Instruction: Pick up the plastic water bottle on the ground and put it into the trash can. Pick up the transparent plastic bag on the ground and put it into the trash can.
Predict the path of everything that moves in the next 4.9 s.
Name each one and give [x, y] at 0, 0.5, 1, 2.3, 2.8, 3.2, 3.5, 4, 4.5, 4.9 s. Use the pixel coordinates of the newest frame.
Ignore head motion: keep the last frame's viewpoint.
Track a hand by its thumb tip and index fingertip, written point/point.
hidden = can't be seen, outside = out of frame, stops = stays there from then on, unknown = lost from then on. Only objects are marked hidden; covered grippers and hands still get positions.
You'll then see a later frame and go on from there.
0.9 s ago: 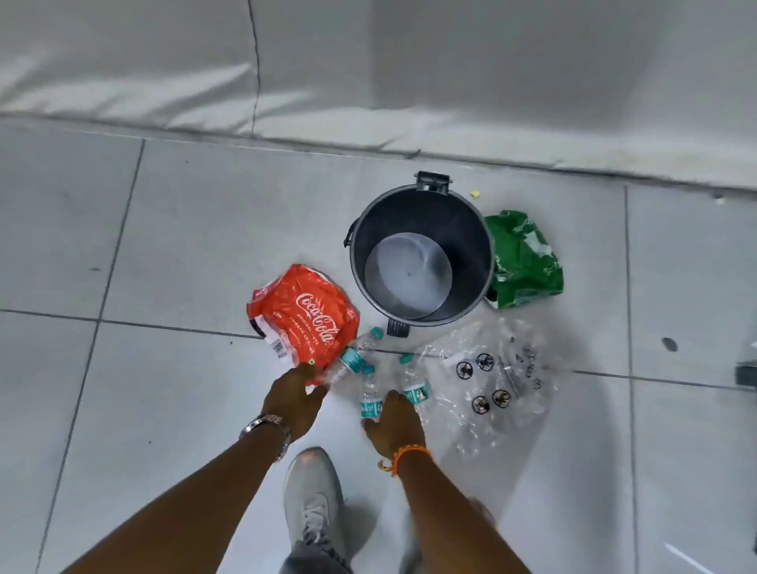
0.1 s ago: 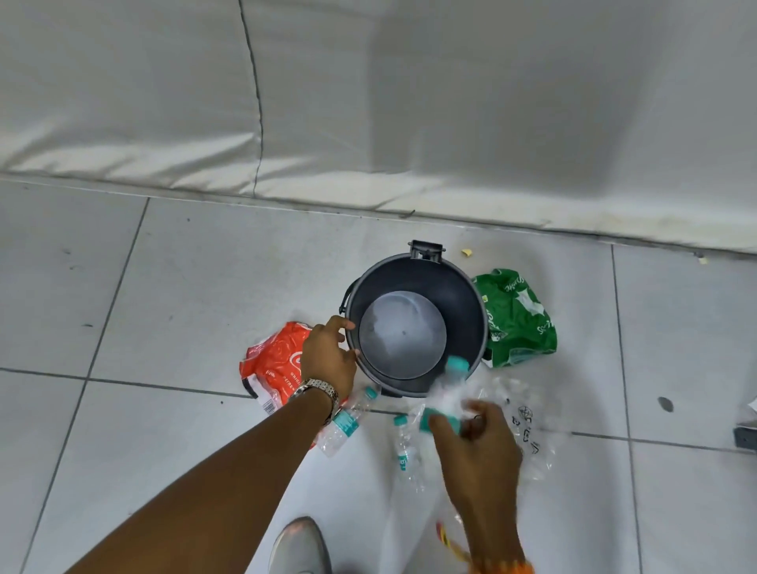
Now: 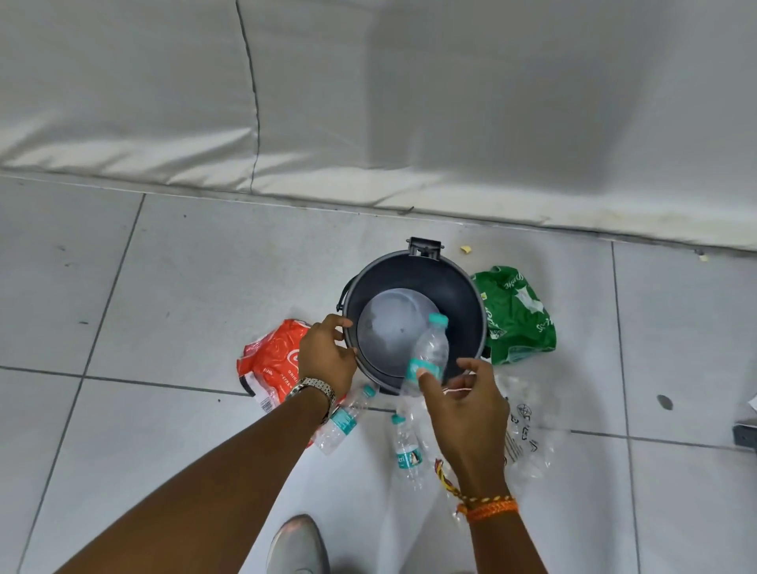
small water bottle with teal label: [407, 451] [402, 432] [463, 456] [379, 324] [379, 324] [379, 324] [379, 324] [379, 324] [379, 324] hidden
small water bottle with teal label: [344, 420] [344, 420] [344, 420] [396, 440] [408, 318] [408, 318] [408, 318] [408, 318] hidden hidden
transparent plastic bag: [511, 432] [511, 432] [511, 432] [511, 432] [511, 432] [511, 432] [458, 465] [577, 405] [400, 329] [407, 330]
left hand: [344, 350]/[349, 325] [352, 346]/[353, 327] [352, 350]/[350, 325] [346, 343]/[351, 324] [344, 341]/[350, 323] [345, 340]/[349, 323] [347, 339]/[348, 323] [350, 343]/[349, 325] [350, 349]/[350, 327] [348, 347]/[337, 306]
right hand: [422, 371]/[453, 367] [390, 451]/[414, 424] [464, 431]/[465, 441] [372, 457]/[369, 436] [466, 404]/[478, 384] [442, 449]/[486, 396] [454, 460]/[489, 415] [534, 397]/[537, 375] [407, 355]/[414, 311] [457, 293]/[448, 285]

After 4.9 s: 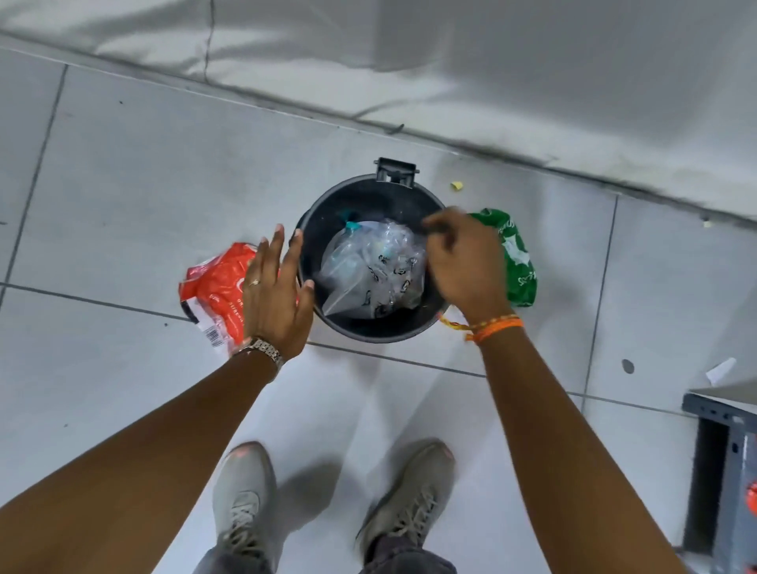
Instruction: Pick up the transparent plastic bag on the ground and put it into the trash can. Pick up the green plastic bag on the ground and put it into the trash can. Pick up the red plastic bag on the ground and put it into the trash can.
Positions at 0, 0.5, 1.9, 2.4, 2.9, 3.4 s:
green plastic bag: [511, 254] [491, 284] [380, 262] [380, 262] [380, 262] hidden
red Coca-Cola plastic bag: [220, 293] [220, 293] [220, 293] [255, 332] [252, 353] [383, 258]
left hand: [304, 283]/[294, 234] [305, 280]/[296, 233] [162, 360]/[164, 348] [162, 366]/[168, 357] [169, 342]/[173, 330] [206, 265]/[216, 250]
right hand: [435, 233]/[427, 223] [448, 313]/[461, 278] [196, 309]/[179, 297] [255, 330]/[228, 307] [251, 353]/[245, 354] [351, 280]/[345, 225]

